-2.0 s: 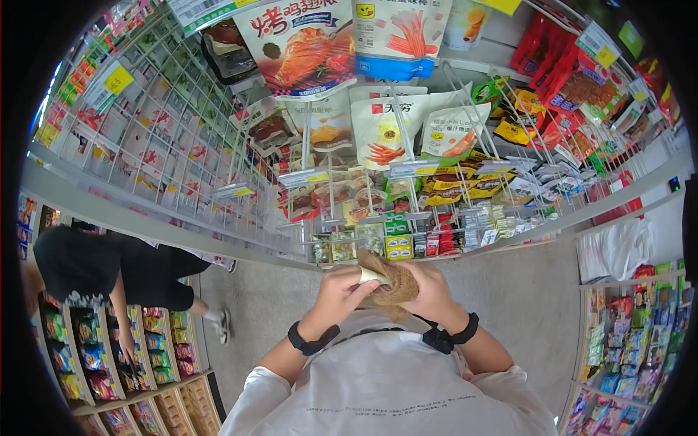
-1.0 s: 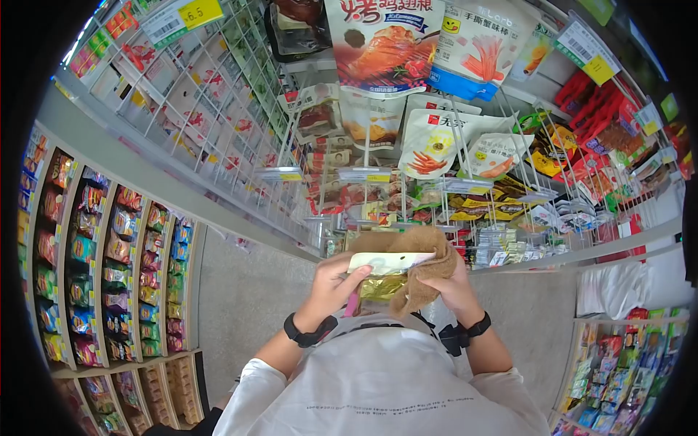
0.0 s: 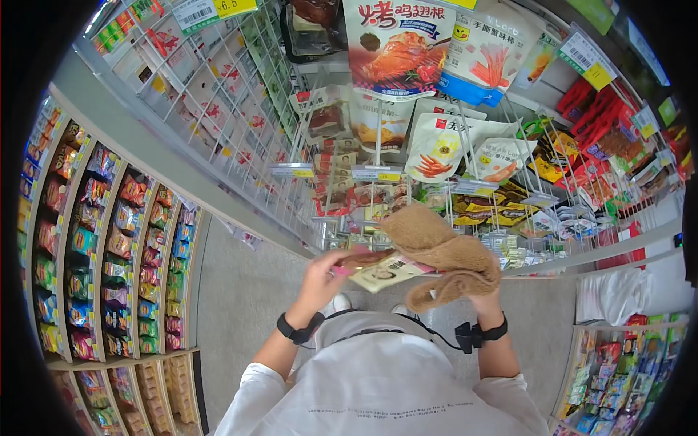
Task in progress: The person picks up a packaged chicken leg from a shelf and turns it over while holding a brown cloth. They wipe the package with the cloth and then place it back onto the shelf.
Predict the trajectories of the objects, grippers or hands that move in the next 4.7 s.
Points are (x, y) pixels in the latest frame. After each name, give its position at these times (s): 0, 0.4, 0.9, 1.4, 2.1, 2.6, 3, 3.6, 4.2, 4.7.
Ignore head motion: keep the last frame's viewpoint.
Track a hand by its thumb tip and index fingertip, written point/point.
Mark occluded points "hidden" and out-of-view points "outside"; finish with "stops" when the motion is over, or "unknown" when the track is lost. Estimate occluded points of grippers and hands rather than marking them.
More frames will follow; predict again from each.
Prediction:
pink-edged chicken leg package: (374, 265) (356, 264) (372, 273) (380, 266) (388, 266) (389, 268) (380, 261) (376, 265) (386, 266) (380, 259)
brown cloth: (445, 257) (405, 270) (402, 264) (420, 264) (432, 259) (438, 260) (457, 251) (448, 249) (443, 276) (426, 283)
left hand: (353, 274)/(354, 255) (333, 264)/(345, 249) (359, 279)/(367, 261) (360, 277)/(356, 265) (364, 282)/(356, 276) (362, 281)/(356, 274) (351, 277)/(342, 272) (348, 283)/(340, 282) (350, 281)/(344, 259) (377, 304)/(365, 254)
right hand: (448, 286)/(470, 248) (417, 308)/(419, 265) (397, 287)/(402, 255) (411, 280)/(424, 255) (426, 268)/(442, 248) (435, 263)/(449, 244) (452, 257)/(468, 236) (442, 270)/(469, 228) (435, 272)/(443, 246) (419, 274)/(420, 245)

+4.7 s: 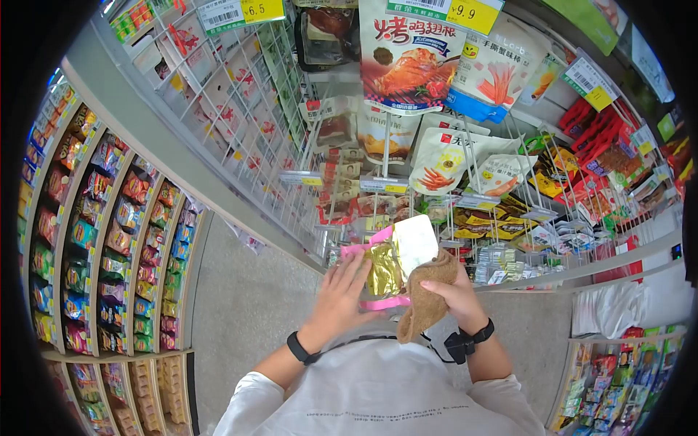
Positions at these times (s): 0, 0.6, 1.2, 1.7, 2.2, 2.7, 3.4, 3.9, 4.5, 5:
pink-edged chicken leg package: (384, 268) (383, 265) (371, 280) (385, 297) (384, 295) (385, 297) (382, 293) (395, 270) (397, 277) (388, 272)
brown cloth: (429, 292) (422, 290) (445, 262) (418, 280) (413, 282) (414, 284) (420, 296) (434, 276) (457, 257) (476, 243)
left hand: (379, 312)/(370, 263) (355, 286)/(362, 267) (354, 286)/(355, 279) (368, 301)/(368, 292) (370, 295)/(370, 282) (366, 289)/(369, 285) (358, 269)/(362, 274) (371, 289)/(372, 287) (360, 284)/(361, 281) (352, 279)/(355, 276)
right hand: (422, 284)/(423, 256) (417, 282)/(419, 253) (444, 269)/(460, 244) (421, 291)/(426, 261) (416, 297)/(423, 267) (416, 299)/(422, 269) (413, 290)/(418, 265) (442, 255)/(441, 244) (472, 269)/(481, 244) (501, 268)/(508, 238)

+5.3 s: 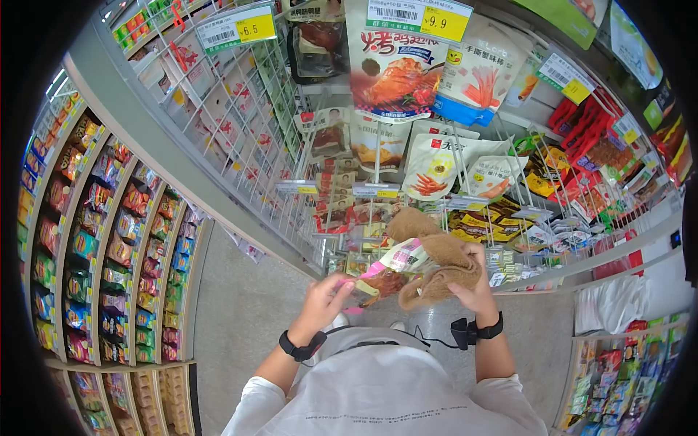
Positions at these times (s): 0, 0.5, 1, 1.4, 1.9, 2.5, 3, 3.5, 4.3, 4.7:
pink-edged chicken leg package: (386, 277) (388, 279) (389, 280) (397, 255) (389, 254) (375, 278) (379, 285) (382, 286) (385, 278) (380, 270)
brown cloth: (440, 265) (438, 258) (431, 276) (454, 273) (448, 268) (437, 257) (407, 277) (414, 282) (429, 273) (437, 254)
left hand: (352, 285)/(354, 281) (355, 283)/(356, 281) (354, 280)/(354, 276) (345, 275)/(344, 266) (346, 272)/(347, 268) (357, 278)/(355, 274) (369, 288)/(366, 284) (369, 288)/(366, 282) (374, 292)/(372, 280) (364, 282)/(363, 268)
right hand: (450, 281)/(462, 248) (449, 268)/(465, 240) (422, 286)/(435, 256) (461, 258)/(471, 237) (453, 251)/(460, 236) (438, 276)/(454, 249) (400, 299)/(416, 259) (408, 288)/(420, 258) (435, 251)/(437, 234) (449, 252)/(460, 242)

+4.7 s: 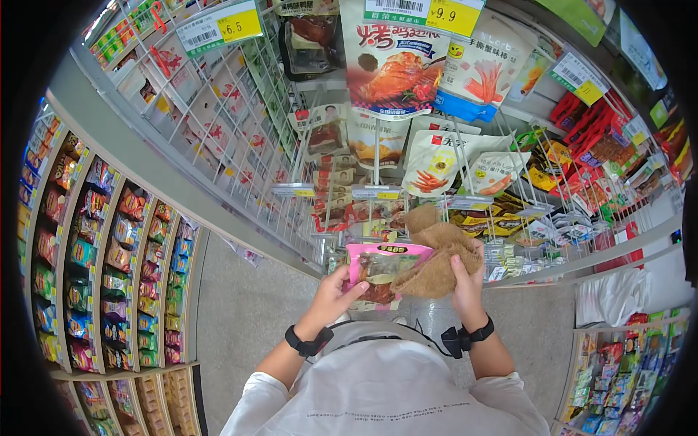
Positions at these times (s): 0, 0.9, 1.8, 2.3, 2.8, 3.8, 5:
pink-edged chicken leg package: (382, 275) (372, 269) (369, 277) (366, 280) (372, 295) stops
brown cloth: (441, 257) (401, 282) (391, 284) (390, 283) (395, 295) (400, 298) (399, 300)
left hand: (366, 286)/(364, 272) (371, 291)/(372, 273) (377, 308)/(378, 271) (378, 310)/(379, 272) (379, 312)/(387, 294) (379, 300)/(378, 286) (370, 291)/(363, 291)
right hand: (453, 255)/(464, 244) (401, 304)/(423, 275) (381, 313)/(399, 265) (379, 317)/(393, 270) (387, 310)/(392, 268) (389, 306)/(395, 278) (393, 306)/(396, 283)

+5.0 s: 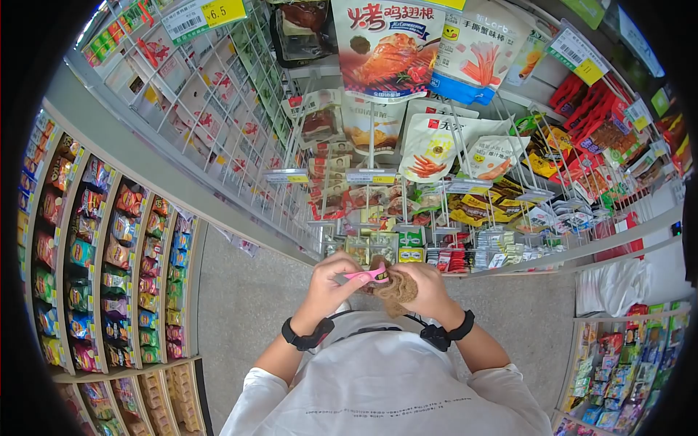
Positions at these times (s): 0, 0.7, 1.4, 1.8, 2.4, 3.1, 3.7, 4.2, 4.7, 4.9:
pink-edged chicken leg package: (371, 277) (372, 278) (375, 278) (375, 276) (388, 279) (435, 291) (475, 303) (458, 273) (459, 284) (460, 287)
brown cloth: (397, 287) (399, 287) (402, 287) (405, 288) (457, 258) (472, 294) (509, 291) (519, 269) (482, 294) (483, 299)
left hand: (366, 278)/(360, 278) (370, 281)/(365, 280) (374, 289)/(370, 277) (378, 291)/(375, 275) (374, 279)/(370, 267) (428, 293)/(424, 281) (463, 328)/(470, 300) (452, 299)/(449, 274) (447, 318)/(450, 294) (447, 320)/(453, 298)
right hand: (391, 293)/(394, 269) (398, 295)/(395, 270) (398, 294)/(400, 269) (398, 294)/(403, 268) (467, 265)/(473, 243) (479, 281)/(475, 263) (525, 272)/(512, 262) (531, 274)/(526, 258) (472, 320)/(486, 262) (475, 319)/(484, 267)

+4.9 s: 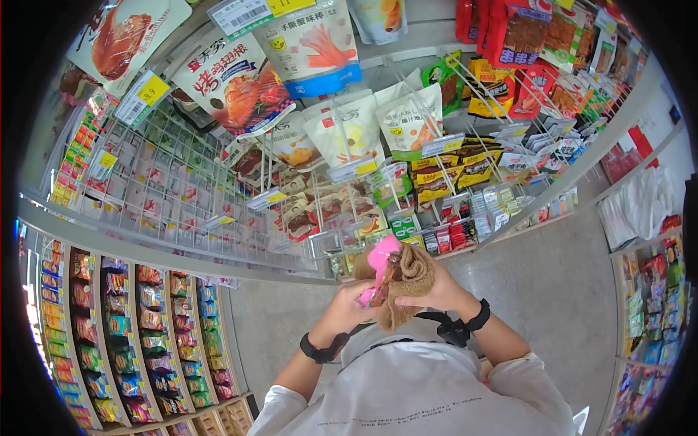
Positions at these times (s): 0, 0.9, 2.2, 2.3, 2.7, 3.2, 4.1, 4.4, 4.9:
pink-edged chicken leg package: (381, 272) (368, 259) (388, 270) (386, 271) (388, 269) (373, 297) (332, 300) (318, 307) (317, 307)
brown cloth: (407, 280) (394, 264) (447, 250) (453, 246) (426, 292) (407, 288) (355, 280) (336, 287) (344, 285)
left hand: (383, 309)/(384, 285) (382, 296)/(377, 273) (384, 311)/(380, 288) (380, 311)/(376, 288) (382, 310)/(378, 286) (367, 306)/(361, 294) (311, 303)/(310, 295) (304, 315)/(306, 293) (299, 313)/(299, 295)
right hand: (398, 304)/(402, 244) (392, 299)/(402, 239) (466, 243)/(448, 234) (475, 241)/(451, 231) (431, 289)/(419, 261) (405, 305)/(411, 275) (358, 302)/(362, 277) (340, 306)/(341, 284) (348, 303)/(346, 277)

